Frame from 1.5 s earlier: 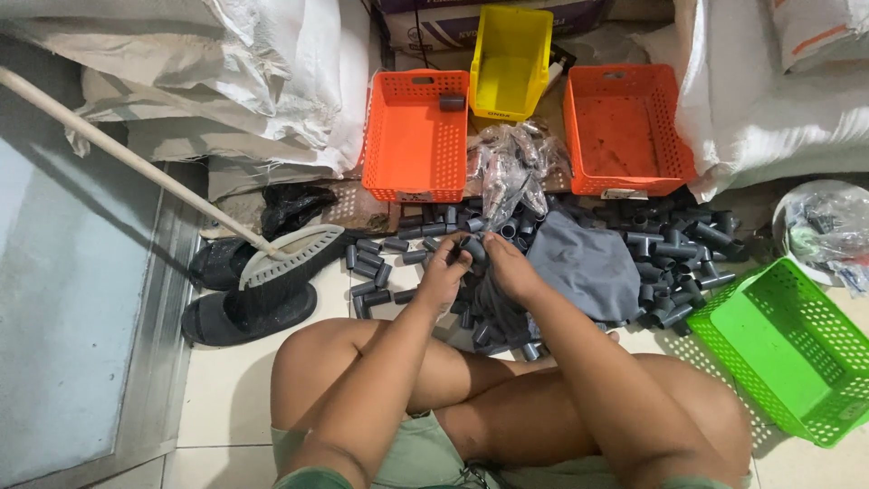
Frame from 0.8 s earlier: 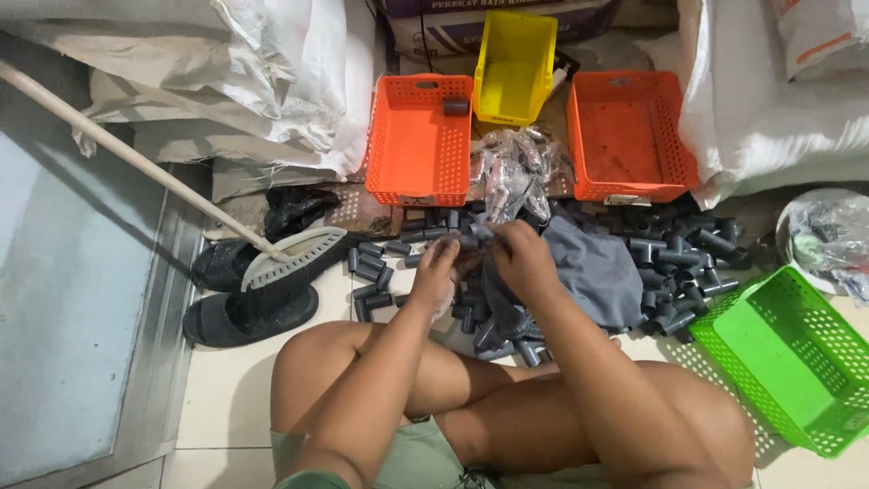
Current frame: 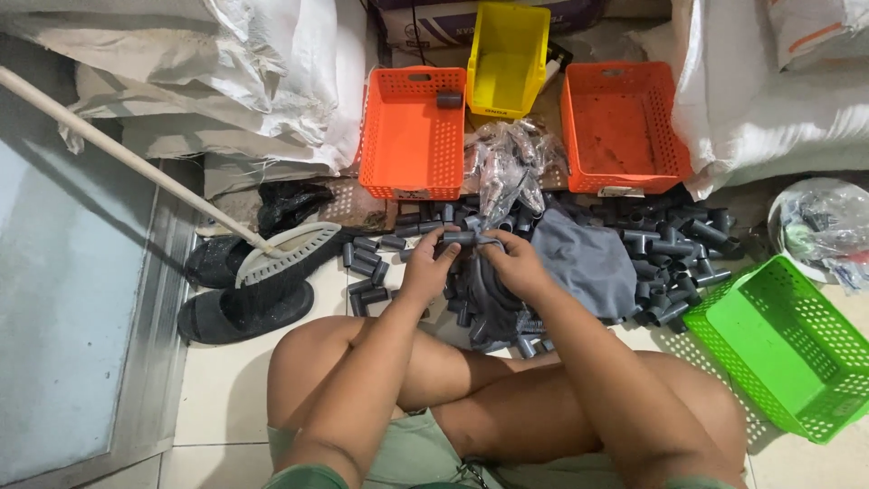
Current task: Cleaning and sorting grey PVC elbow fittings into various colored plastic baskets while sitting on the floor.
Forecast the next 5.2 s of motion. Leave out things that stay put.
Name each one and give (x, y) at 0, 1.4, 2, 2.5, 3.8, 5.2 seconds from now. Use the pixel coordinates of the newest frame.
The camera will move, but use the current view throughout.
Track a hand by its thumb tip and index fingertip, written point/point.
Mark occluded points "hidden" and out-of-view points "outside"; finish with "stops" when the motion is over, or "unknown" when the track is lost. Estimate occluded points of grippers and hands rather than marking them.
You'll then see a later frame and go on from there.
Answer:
grey cloth: (550, 272) (553, 272) (540, 277) (552, 273) (547, 277) (569, 275)
grey PVC elbow fitting: (459, 239) (459, 245) (467, 253) (448, 252) (465, 257) (483, 241)
left hand: (461, 240)/(458, 229) (458, 242)/(463, 238) (472, 257)/(475, 244) (449, 247)/(450, 248) (477, 265)/(477, 244) (490, 240)/(486, 229)
right hand: (486, 250)/(479, 239) (485, 254)/(474, 236) (488, 249)/(484, 243) (455, 269)/(451, 235) (485, 236)/(473, 250) (507, 232)/(486, 213)

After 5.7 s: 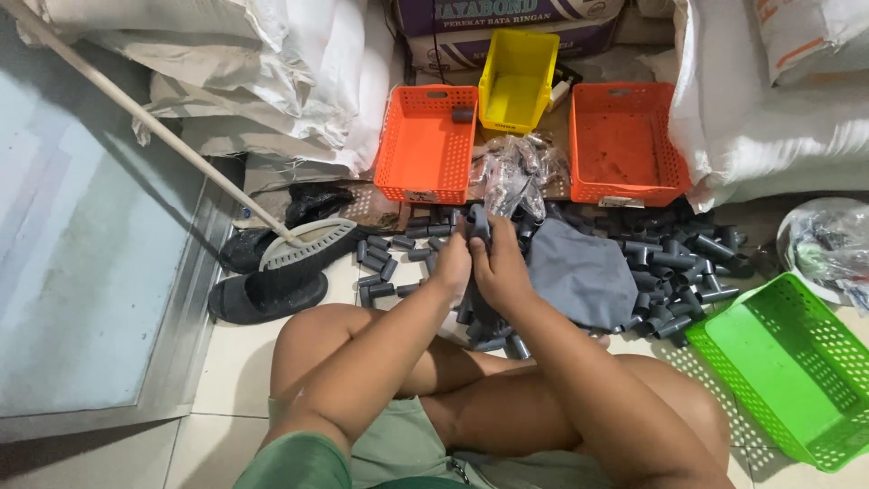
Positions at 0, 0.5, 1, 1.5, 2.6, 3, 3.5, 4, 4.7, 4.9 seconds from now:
grey PVC elbow fitting: (471, 232) (463, 229) (416, 253) (430, 231) (421, 225) (424, 230) (449, 238) (449, 239) (431, 135) (446, 126)
left hand: (473, 214)/(486, 230) (469, 232)/(469, 225) (455, 247)/(452, 235) (460, 244)/(465, 226) (462, 253)/(463, 235) (462, 247)/(460, 235) (474, 243)/(473, 242) (457, 235)/(463, 241) (443, 160)/(436, 144) (444, 149)/(440, 135)
right hand: (477, 233)/(478, 220) (478, 234)/(489, 226) (473, 264)/(463, 247) (484, 248)/(478, 245) (478, 251)/(482, 243) (476, 254)/(470, 243) (487, 255)/(482, 246) (466, 261)/(471, 251) (513, 227)/(517, 222) (519, 230)/(525, 226)

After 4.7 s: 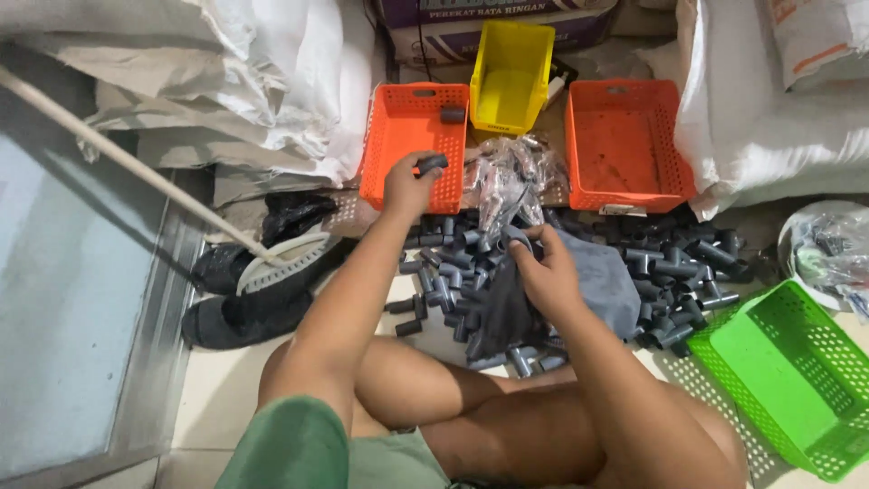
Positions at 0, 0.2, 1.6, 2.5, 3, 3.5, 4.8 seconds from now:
grey PVC elbow fitting: (430, 164) (444, 147) (402, 157) stops
grey PVC elbow fitting: (411, 268) (411, 268) (411, 268) (411, 268) (413, 265) (415, 262) (454, 301)
left hand: (438, 172)/(431, 155) (439, 158)/(433, 142) (406, 213)/(416, 207) (412, 211)/(418, 197) (411, 280)/(410, 268) (421, 266)/(411, 251) (465, 297)/(461, 281)
right hand: (517, 249)/(520, 243) (522, 252)/(529, 246) (527, 252)/(525, 248) (525, 258)/(528, 251) (612, 216)/(618, 218) (602, 224)/(605, 224) (486, 286)/(481, 283)

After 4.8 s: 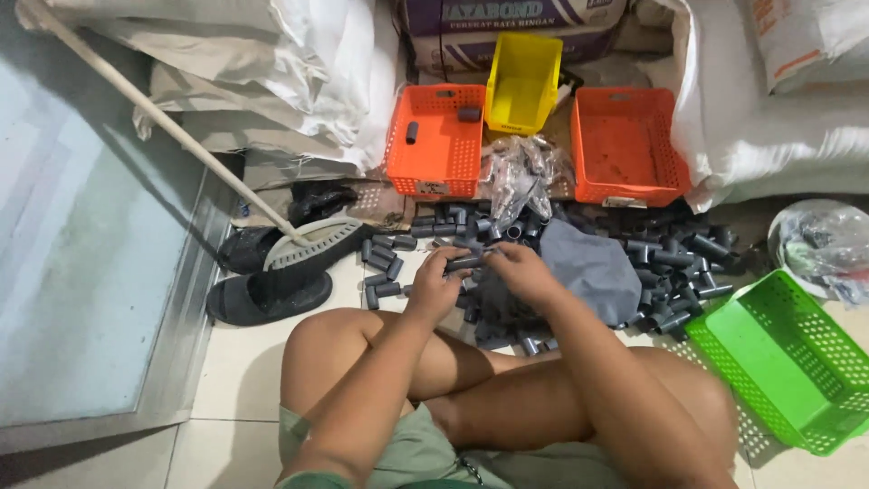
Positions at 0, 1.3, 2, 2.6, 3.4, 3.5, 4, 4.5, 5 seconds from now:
grey cloth: (559, 274) (551, 278) (545, 275) (545, 274) (548, 278) (549, 275) (548, 280) (538, 281) (534, 280)
grey PVC elbow fitting: (463, 262) (453, 259) (451, 255) (449, 255) (451, 262) (457, 263) (454, 256) (456, 256) (419, 240)
left hand: (470, 267)/(467, 253) (469, 265)/(467, 253) (465, 256)/(458, 236) (462, 256)/(457, 242) (455, 257)/(460, 248) (456, 260)/(463, 256) (456, 259)/(459, 249) (450, 257)/(460, 246) (433, 241)/(422, 234)
right hand: (489, 260)/(484, 259) (476, 246)/(468, 252) (485, 238)/(480, 248) (493, 244)/(496, 238) (472, 274)/(471, 261) (478, 271)/(470, 264) (471, 269)/(467, 262) (478, 263)/(471, 261) (514, 233)/(512, 236)

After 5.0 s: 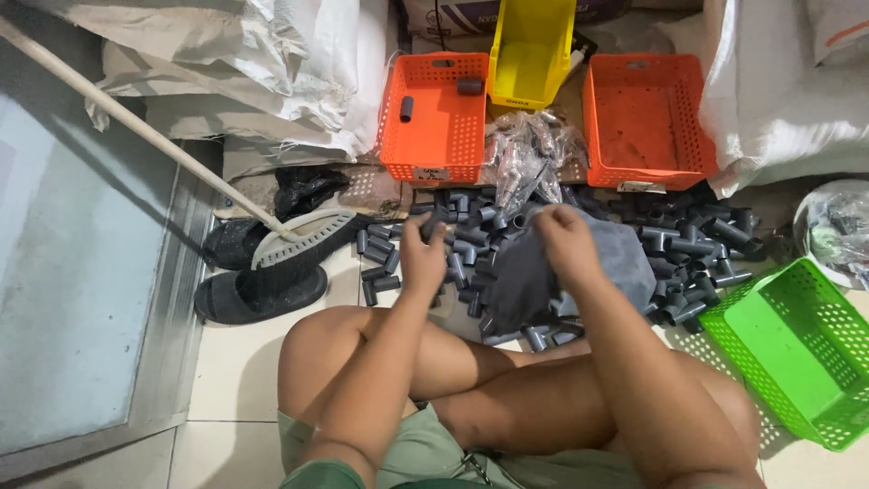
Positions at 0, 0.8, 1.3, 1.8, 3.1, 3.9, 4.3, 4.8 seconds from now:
grey PVC elbow fitting: (430, 225) (469, 248) (471, 243) (468, 243) (467, 243) (461, 231) (453, 235) (462, 234)
left hand: (446, 227)/(434, 219) (472, 252)/(476, 249) (476, 246)/(477, 239) (474, 243)/(471, 239) (473, 242)/(477, 238) (461, 227)/(462, 208) (444, 234)/(448, 228) (471, 236)/(463, 222)
right hand: (537, 219)/(534, 222) (491, 237)/(482, 227) (495, 227)/(487, 223) (487, 238)/(486, 231) (488, 238)/(482, 231) (495, 230)/(507, 211) (478, 261)/(470, 241) (487, 251)/(479, 235)

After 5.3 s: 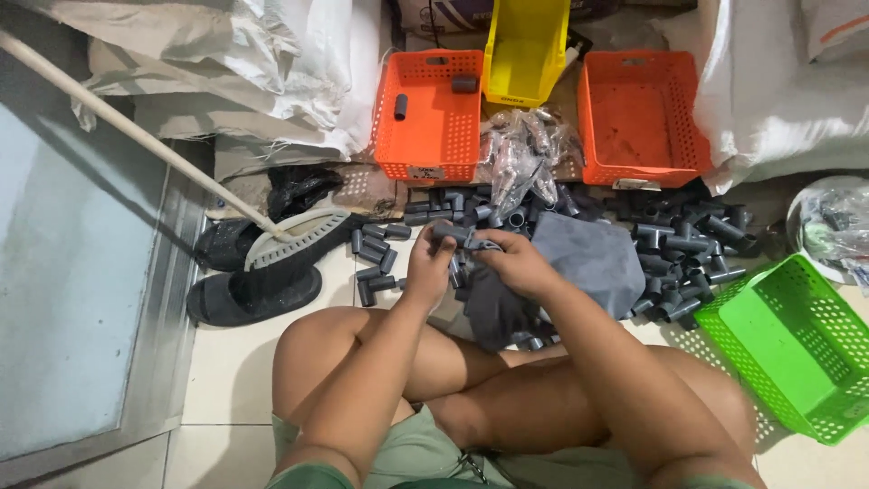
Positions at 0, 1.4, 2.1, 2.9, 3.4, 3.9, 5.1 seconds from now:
grey PVC elbow fitting: (451, 236) (421, 239) (450, 247) (449, 234) (453, 235) (446, 228) (488, 264)
left hand: (455, 235)/(452, 225) (417, 227)/(418, 240) (462, 242)/(464, 240) (439, 225)/(448, 231) (463, 233)/(460, 226) (458, 227)/(457, 222) (500, 267)/(501, 253)
right hand: (479, 258)/(473, 240) (486, 266)/(457, 256) (463, 266)/(462, 221) (505, 228)/(512, 223) (474, 257)/(470, 243) (506, 223)/(498, 230) (494, 233)/(481, 253)

